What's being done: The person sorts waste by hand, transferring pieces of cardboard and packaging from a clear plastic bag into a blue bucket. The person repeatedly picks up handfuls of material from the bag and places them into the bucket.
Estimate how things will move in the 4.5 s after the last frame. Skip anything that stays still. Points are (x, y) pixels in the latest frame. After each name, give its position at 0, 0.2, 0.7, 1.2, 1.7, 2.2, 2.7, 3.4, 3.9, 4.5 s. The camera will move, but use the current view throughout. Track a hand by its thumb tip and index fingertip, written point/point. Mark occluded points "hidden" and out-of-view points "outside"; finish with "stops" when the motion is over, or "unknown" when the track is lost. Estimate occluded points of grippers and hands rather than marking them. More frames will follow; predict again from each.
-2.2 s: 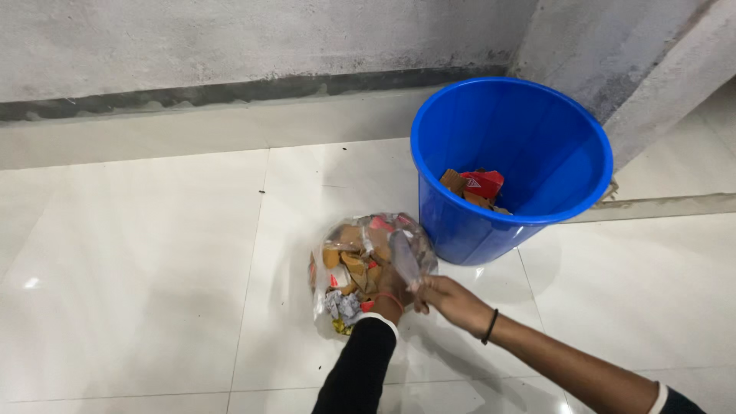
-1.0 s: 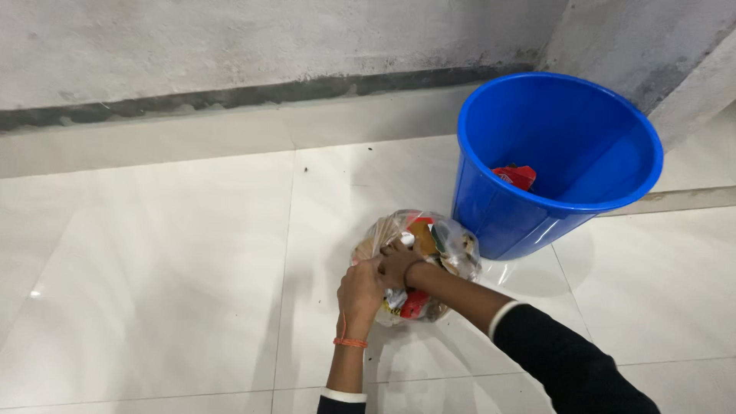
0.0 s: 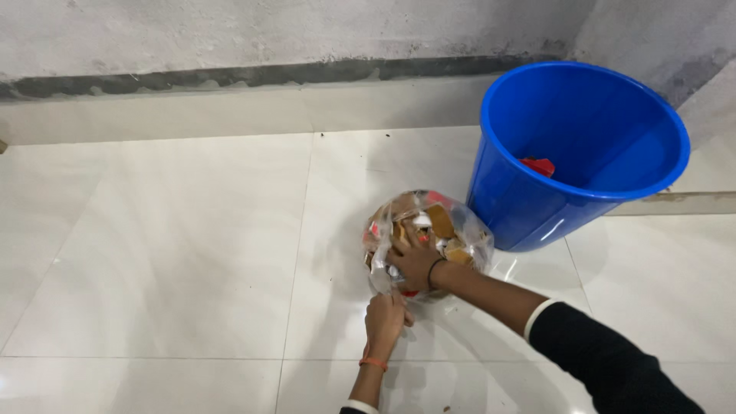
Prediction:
clear plastic bag of scraps: (428, 245) (431, 240) (427, 237) (420, 240) (419, 239) (425, 248) (429, 256) (373, 247) (350, 233) (342, 226)
left hand: (399, 284)/(408, 312) (402, 283)/(411, 313) (403, 279)/(409, 306) (417, 281)/(431, 305) (413, 308)/(417, 325) (423, 289)/(426, 315) (467, 241)/(452, 219) (401, 248)/(387, 245) (360, 217)/(352, 204) (366, 244)/(353, 212)
right hand: (397, 291)/(389, 258) (404, 288)/(395, 259) (399, 274)/(395, 249) (423, 297)/(384, 256) (406, 281)/(386, 254) (433, 266)/(416, 231) (471, 240)/(473, 239) (464, 258)/(455, 226) (396, 252)/(378, 229) (352, 217)/(351, 197)

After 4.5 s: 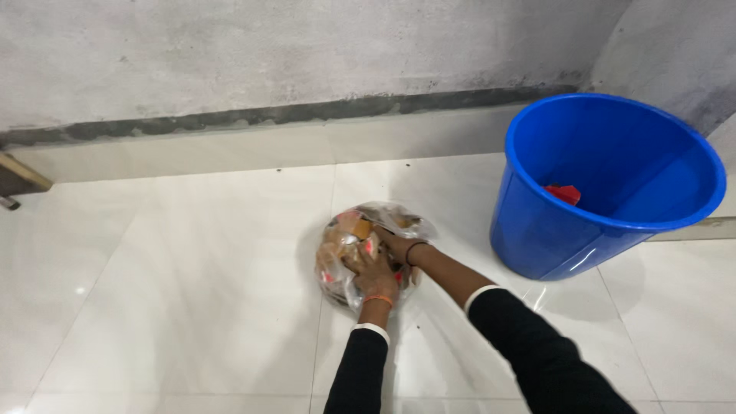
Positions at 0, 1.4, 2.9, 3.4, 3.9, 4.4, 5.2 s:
blue plastic bucket: (604, 182) (590, 205) (604, 239) (612, 190) (585, 183) (590, 177) (590, 177)
red and white packet with cardboard: (563, 194) (563, 194) (533, 202) (562, 201) (607, 165) (443, 265) (373, 236)
left hand: (395, 272)/(381, 241) (510, 221)/(468, 189) (489, 221)/(488, 180) (523, 200)/(502, 169) (523, 188)/(496, 174) (388, 238)/(385, 226) (358, 248)/(348, 230)
right hand: (380, 245)/(377, 226) (562, 312)/(541, 278) (522, 236)/(521, 233) (570, 204)/(560, 193) (601, 151)/(579, 151) (429, 253)/(419, 256) (377, 236)/(392, 235)

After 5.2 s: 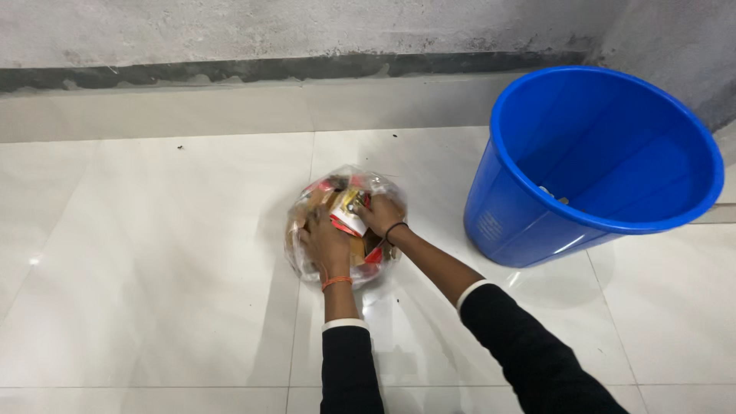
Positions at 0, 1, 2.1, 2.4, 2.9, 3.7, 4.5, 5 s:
blue plastic bucket: (595, 164) (595, 164) (597, 226) (601, 229) (612, 229) (628, 215) (586, 166) (592, 167)
red and white packet with cardboard: (351, 213) (365, 204) stops
handful of white and brown cardboard scraps: hidden hidden hidden hidden hidden (569, 207) (552, 178) (360, 239)
left hand: (333, 226)/(323, 205) (459, 216)/(450, 187) (480, 232)/(493, 193) (479, 231)/(491, 188) (483, 227)/(497, 182) (496, 208)/(509, 160) (485, 171)/(472, 144) (363, 232)/(347, 220)
right hand: (356, 212)/(371, 212) (468, 197)/(469, 160) (552, 285)/(539, 247) (538, 249)/(537, 235) (539, 221)/(543, 209) (563, 210)/(560, 207) (521, 166)/(517, 151) (364, 230)/(358, 223)

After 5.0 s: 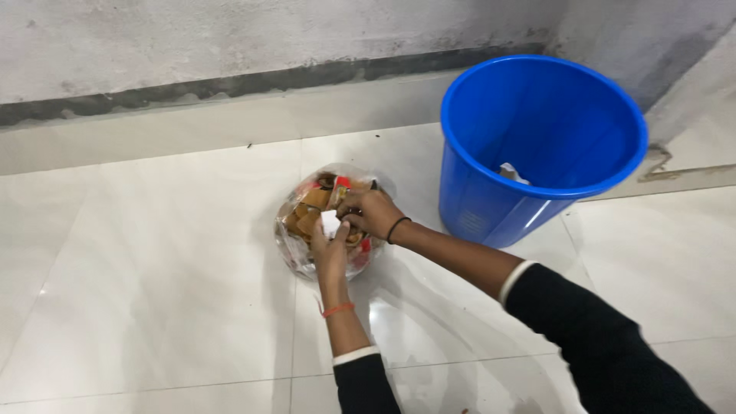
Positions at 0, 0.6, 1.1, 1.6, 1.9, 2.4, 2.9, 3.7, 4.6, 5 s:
blue plastic bucket: (538, 147) (538, 147) (538, 147) (538, 147) (534, 145) (576, 189) (566, 200) (578, 201) (581, 192) (554, 151)
handful of white and brown cardboard scraps: (335, 223) (313, 210) (305, 197) stops
handful of torn cardboard and wrappers: hidden hidden hidden hidden hidden hidden hidden hidden (518, 201) (529, 151)
left hand: (346, 222)/(332, 214) (329, 228)/(320, 205) (342, 228)/(314, 203) (327, 218)/(293, 209) (396, 193)/(361, 174) (460, 172)/(463, 124) (446, 183)/(453, 136) (461, 174)/(475, 125) (471, 168)/(476, 121) (467, 140)/(448, 102)
right hand: (346, 220)/(341, 215) (366, 231)/(351, 213) (375, 236)/(357, 220) (476, 201)/(465, 179) (520, 183)/(520, 166) (520, 261)/(515, 252) (523, 247)/(514, 232) (502, 234)/(497, 229) (523, 204)/(518, 202) (565, 164)/(557, 156)

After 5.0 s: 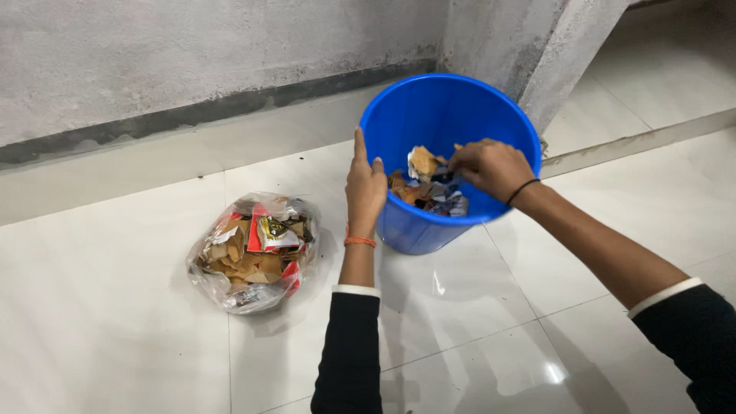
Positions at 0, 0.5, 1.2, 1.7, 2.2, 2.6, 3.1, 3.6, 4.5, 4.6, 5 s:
handful of torn cardboard and wrappers: (430, 164) (357, 156) (257, 254) (271, 260) hidden hidden hidden hidden hidden hidden hidden
left hand: (377, 161)/(354, 129) (324, 216)/(319, 206) (220, 276)/(223, 271) (276, 258)/(254, 251) (304, 265)/(302, 246) (302, 262)/(288, 251) (305, 262)/(304, 250) (303, 259)/(286, 249) (286, 241)/(267, 217) (287, 242)/(271, 226) (324, 236)/(319, 215)
right hand: (461, 172)/(453, 165) (391, 170)/(384, 161) (272, 263)/(255, 249) (295, 230)/(288, 224) (321, 245)/(322, 250) (321, 244)/(333, 257) (318, 265)/(326, 273) (318, 276)/(331, 284) (315, 259)/(318, 269) (315, 252)/(315, 262) (337, 231)/(334, 231)

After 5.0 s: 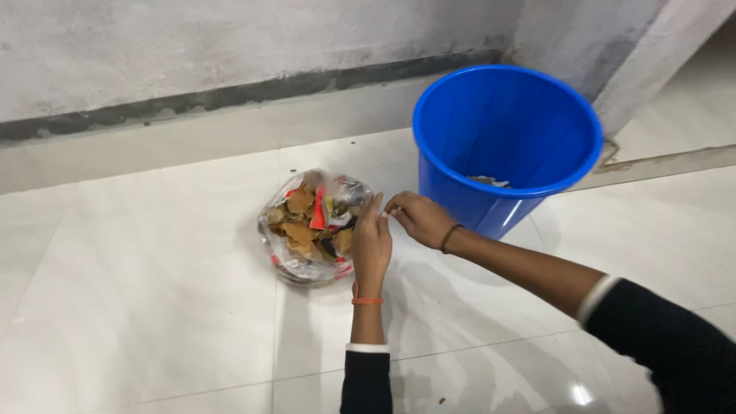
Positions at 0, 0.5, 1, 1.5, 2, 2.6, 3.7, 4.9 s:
blue plastic bucket: (504, 149) (515, 155) (531, 207) (525, 211) (531, 213) (533, 215) (491, 154) (513, 157)
handful of brown cardboard pieces: hidden hidden hidden hidden hidden (455, 234) (508, 150) (310, 235)
left hand: (382, 214)/(379, 193) (462, 194)/(441, 165) (425, 217)/(420, 166) (418, 218)/(417, 169) (419, 216)/(417, 167) (418, 216)/(418, 168) (455, 171)/(413, 147) (277, 267)/(271, 265)
right hand: (394, 211)/(390, 211) (491, 199)/(495, 196) (494, 284)/(481, 275) (468, 243)/(453, 227) (457, 245)/(439, 233) (452, 252)/(455, 237) (515, 158)/(518, 130) (319, 247)/(315, 232)

